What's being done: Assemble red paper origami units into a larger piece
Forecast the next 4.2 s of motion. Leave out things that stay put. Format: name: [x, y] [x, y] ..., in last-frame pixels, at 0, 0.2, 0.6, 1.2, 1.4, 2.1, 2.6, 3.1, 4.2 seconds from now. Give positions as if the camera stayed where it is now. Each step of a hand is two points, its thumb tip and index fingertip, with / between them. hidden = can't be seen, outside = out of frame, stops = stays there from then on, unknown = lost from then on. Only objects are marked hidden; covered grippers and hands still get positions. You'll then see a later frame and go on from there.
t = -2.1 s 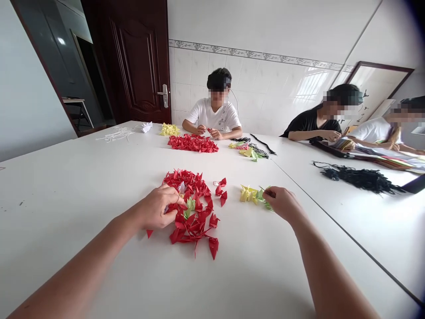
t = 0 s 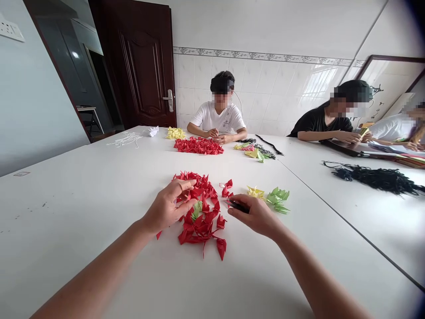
black thread snips: [238, 206] [227, 213] [224, 217] [219, 216] [220, 215] [221, 215] [222, 215] [221, 217] [227, 213]
red paper crane: hidden hidden hidden hidden hidden hidden [205, 202] [206, 204] [210, 210]
left hand: [193, 200]/[195, 184] [195, 203]/[201, 189] [199, 207]/[206, 193] [195, 205]/[205, 194] [196, 206]/[207, 195] [195, 204]/[205, 193] [195, 204]/[205, 191] [199, 208]/[209, 196] [201, 212]/[212, 199]
right hand: [231, 209]/[229, 205] [220, 217]/[214, 210] [214, 219]/[209, 212] [215, 220]/[217, 225] [211, 218]/[211, 220] [213, 212]/[213, 222] [215, 213]/[210, 218] [215, 213]/[209, 217] [216, 213]/[216, 214]

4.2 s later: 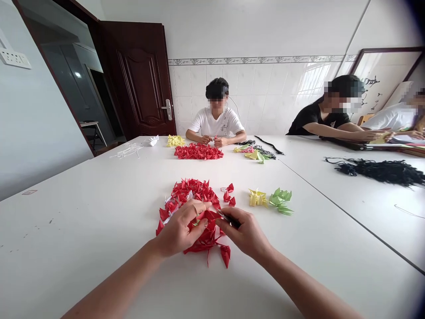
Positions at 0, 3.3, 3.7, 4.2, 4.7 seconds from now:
black thread snips: [230, 219] [254, 246] stops
red paper crane: [211, 217] [267, 207] stops
left hand: [203, 220]/[213, 206] [164, 197]/[168, 190] stops

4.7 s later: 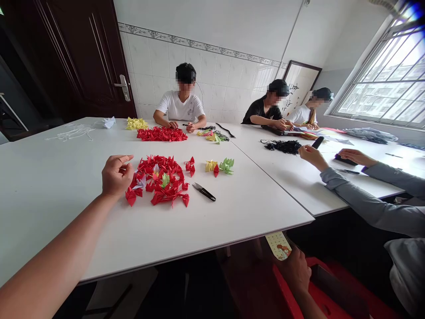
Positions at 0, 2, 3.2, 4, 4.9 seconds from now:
black thread snips: [205, 192] [205, 192] [178, 156] [175, 175] [174, 176]
left hand: [130, 166]/[132, 159] [133, 188]/[132, 190] [154, 160]/[150, 161] [155, 171]/[162, 164] [160, 172]/[164, 164]
right hand: [274, 251]/[291, 244] [223, 204]/[221, 202] [178, 156]/[171, 161] [169, 177]/[167, 170] [170, 177]/[167, 172]

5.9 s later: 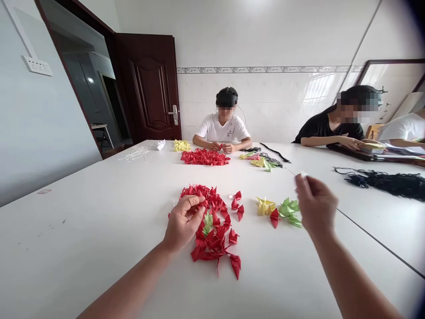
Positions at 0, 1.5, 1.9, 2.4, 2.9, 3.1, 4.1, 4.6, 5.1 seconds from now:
black thread snips: hidden [248, 212] [237, 222] [253, 211] [267, 210] [265, 211] [254, 215] stops
red paper crane: [274, 217] hidden hidden hidden [255, 212] [252, 213] hidden hidden hidden
red paper crane: hidden hidden [218, 221] [237, 208] [241, 219] stops
left hand: [203, 210]/[204, 201] [209, 219]/[211, 205] [216, 225]/[218, 213] [207, 216]/[209, 206] [196, 213]/[200, 213] stops

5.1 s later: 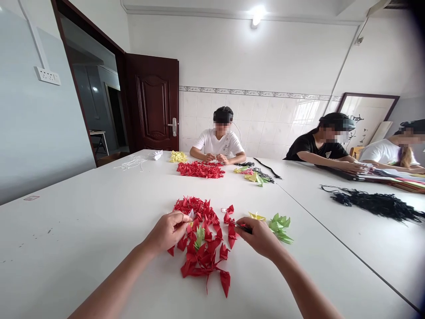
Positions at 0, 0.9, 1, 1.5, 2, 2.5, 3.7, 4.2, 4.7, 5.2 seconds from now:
black thread snips: [244, 229] [245, 228] [245, 228] [285, 208] [280, 217] [275, 219] [240, 232] [239, 226] [216, 232] [225, 223]
red paper crane: [232, 234] [232, 234] [232, 235] [232, 234] [232, 234] [232, 234] [232, 234] [230, 217] [234, 220] [234, 220]
green paper crane bunch: [280, 228] [280, 228] [280, 228] [280, 228] [277, 230] [274, 229] [290, 234] stops
left hand: [187, 223]/[192, 224] [188, 224]/[193, 225] [188, 224]/[193, 226] [186, 223]/[191, 224] [187, 223]/[191, 224] [187, 223]/[192, 223] [188, 224]/[193, 225] [192, 226]/[197, 227] [195, 229]/[200, 231] [206, 236]/[210, 222]
right hand: [236, 227]/[238, 234] [237, 227]/[237, 233] [237, 227]/[237, 233] [276, 205]/[279, 218] [274, 218]/[276, 216] [273, 221]/[271, 224] [234, 237]/[233, 237] [231, 224]/[228, 225] [212, 232]/[210, 238] [213, 222]/[214, 234]

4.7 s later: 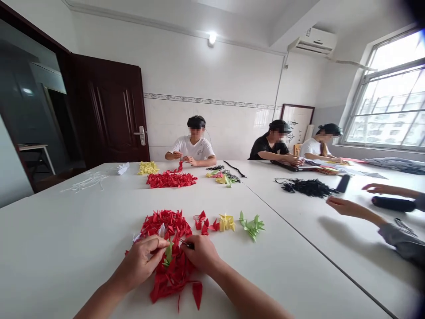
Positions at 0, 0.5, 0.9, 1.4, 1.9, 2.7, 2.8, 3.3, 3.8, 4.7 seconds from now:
black thread snips: [189, 245] [194, 234] [190, 237] [189, 250] [192, 247] [195, 248] [193, 250] [219, 223] [223, 227] [195, 252]
red paper crane: hidden [181, 235] [174, 238] [172, 239] [175, 239] [178, 242] [177, 243] [206, 229] [208, 232] [205, 231]
left hand: [165, 247]/[171, 248] [176, 253]/[179, 236] [172, 243]/[174, 236] [170, 241]/[171, 233] [174, 245]/[176, 236] [177, 247]/[177, 233] [178, 249]/[179, 236] [186, 270]/[192, 255] [190, 286]/[192, 286] [174, 258]/[181, 259]
right hand: [185, 246]/[183, 252] [183, 236]/[185, 248] [183, 239]/[178, 239] [182, 253]/[180, 244] [185, 248]/[183, 241] [184, 250]/[184, 246] [184, 250]/[183, 250] [209, 225]/[211, 228] [216, 231]/[219, 236] [186, 261]/[187, 262]

